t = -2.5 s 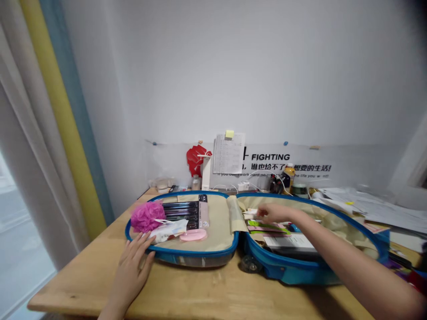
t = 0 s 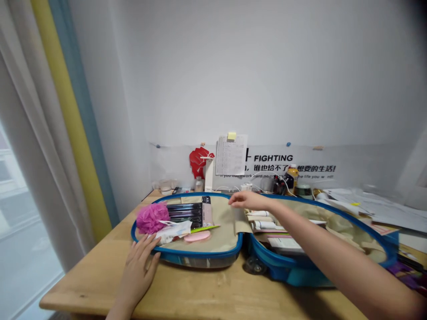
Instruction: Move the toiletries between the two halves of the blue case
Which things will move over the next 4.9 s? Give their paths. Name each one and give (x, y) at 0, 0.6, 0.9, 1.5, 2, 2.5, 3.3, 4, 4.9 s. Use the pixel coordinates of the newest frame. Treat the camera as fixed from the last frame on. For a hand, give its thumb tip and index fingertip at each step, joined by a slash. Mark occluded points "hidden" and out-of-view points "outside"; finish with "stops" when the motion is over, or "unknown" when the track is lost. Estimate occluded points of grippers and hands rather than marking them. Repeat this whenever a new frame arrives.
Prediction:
pink toothbrush: (268, 231) (268, 231) (267, 231) (217, 218) (209, 226) (206, 231) stops
green toothbrush: (268, 235) (268, 235) (268, 235) (268, 235) (269, 235) (269, 235) (251, 212) (202, 231) (203, 227)
right hand: (231, 208)/(229, 207) (279, 236)/(271, 232) (278, 233)/(274, 233) (226, 216)/(226, 216) (214, 221)/(213, 219) (283, 239)/(274, 232) (260, 216)/(258, 216) (211, 239)/(209, 229) (267, 213)/(267, 209)

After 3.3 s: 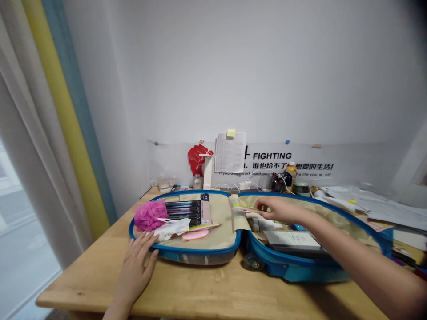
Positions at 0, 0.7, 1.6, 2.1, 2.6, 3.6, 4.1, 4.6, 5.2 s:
green toothbrush: (249, 209) (200, 228) stops
toothpaste tube: (306, 219) (306, 219) (306, 219) (287, 216) (284, 202) (179, 213) (180, 218) stops
right hand: (258, 213)/(256, 213) (209, 236)/(207, 226) (265, 211)/(265, 207) (280, 219)/(280, 215) (280, 207)/(280, 204) (188, 206)/(189, 209) (216, 191)/(218, 191) (259, 212)/(257, 208) (254, 210)/(255, 208)

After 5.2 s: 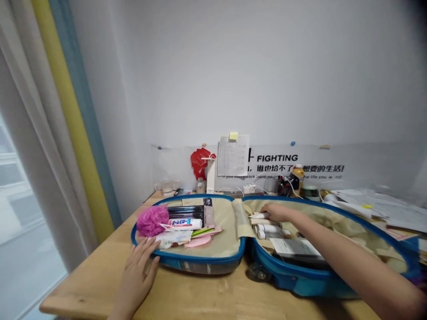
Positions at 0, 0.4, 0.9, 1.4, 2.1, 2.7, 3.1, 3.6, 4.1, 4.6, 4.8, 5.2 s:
white tube: (260, 215) (254, 201) (211, 218) (213, 224) stops
beige tube with dark cap: (261, 221) (261, 221) (261, 221) (261, 221) (262, 221) (261, 202) (216, 209) (212, 216) stops
small white bottle: (268, 228) (268, 228) (268, 228) (268, 228) (268, 228) (268, 228) (268, 228) (268, 228) (265, 227) (262, 217) (241, 206) (211, 222)
right hand: (259, 215)/(260, 213) (264, 206)/(257, 202) (216, 219)/(215, 212) (236, 202)/(236, 198) (264, 225)/(264, 222) (264, 205)/(265, 205) (222, 209)/(223, 205) (229, 202)/(230, 199) (264, 229)/(265, 227) (261, 219)/(264, 218) (245, 209)/(242, 206) (211, 224)/(212, 218)

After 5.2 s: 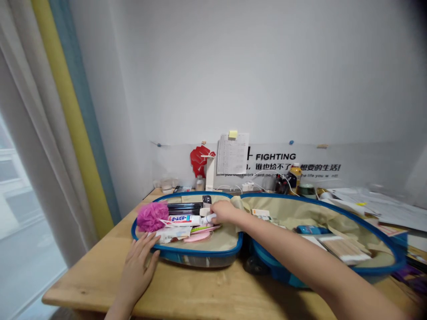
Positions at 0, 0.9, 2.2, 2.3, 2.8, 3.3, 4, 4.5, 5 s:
small white bottle: (264, 230) (263, 230) (210, 216) stops
small peach and white tube: (260, 212) (260, 212) (260, 212) (260, 212) (260, 212) (259, 210) (210, 206) stops
right hand: (210, 220)/(212, 214) (266, 233)/(266, 230) (219, 202)/(220, 200) (227, 196)/(229, 194) (268, 212)/(269, 210) (261, 209)/(262, 207) (211, 204)/(212, 201) (258, 209)/(258, 208) (261, 221)/(261, 218)

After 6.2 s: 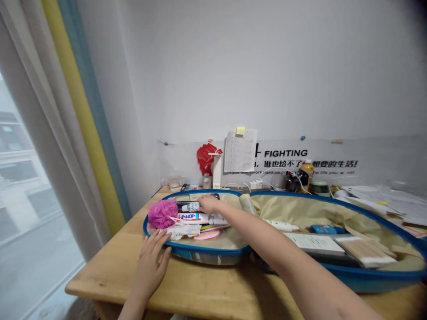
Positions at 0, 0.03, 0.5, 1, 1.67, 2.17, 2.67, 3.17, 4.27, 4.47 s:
white bottle with green print: (281, 226) (281, 226) (281, 226) (273, 225) (211, 211) (184, 221) (189, 223) stops
long white box: (313, 243) (313, 243) (313, 243) (313, 243) (313, 243) (313, 243) (313, 243) (310, 243) (187, 196) (185, 197)
right hand: (196, 209)/(196, 204) (194, 210)/(195, 205) (227, 191)/(226, 188) (267, 222)/(268, 220) (217, 217)/(209, 206) (189, 225)/(185, 216) (293, 226)/(278, 218) (329, 252)/(301, 239) (192, 199)/(192, 193) (189, 200)/(190, 195)

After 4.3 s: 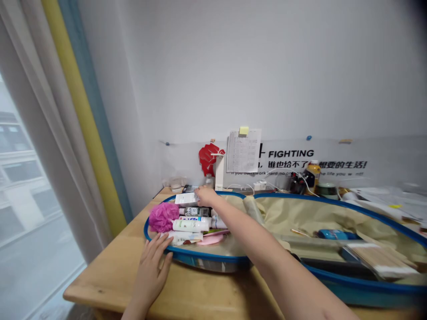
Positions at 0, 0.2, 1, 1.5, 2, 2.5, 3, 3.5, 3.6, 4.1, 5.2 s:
black cylindrical bottle: (329, 266) (329, 266) (331, 265) (295, 217) (206, 240) (202, 241) stops
small gold clip: (300, 233) (300, 233) (300, 233) (300, 233) (300, 233) (300, 233) (300, 233) (298, 230) (298, 229) (227, 224) (224, 231)
right hand: (194, 200)/(194, 195) (191, 202)/(192, 197) (350, 284)/(317, 266) (304, 229)/(284, 211) (210, 251)/(205, 229) (245, 203)/(245, 204) (285, 218)/(289, 220) (284, 222)/(284, 220) (283, 222)/(283, 220) (233, 226)/(228, 225) (325, 227)/(324, 224)

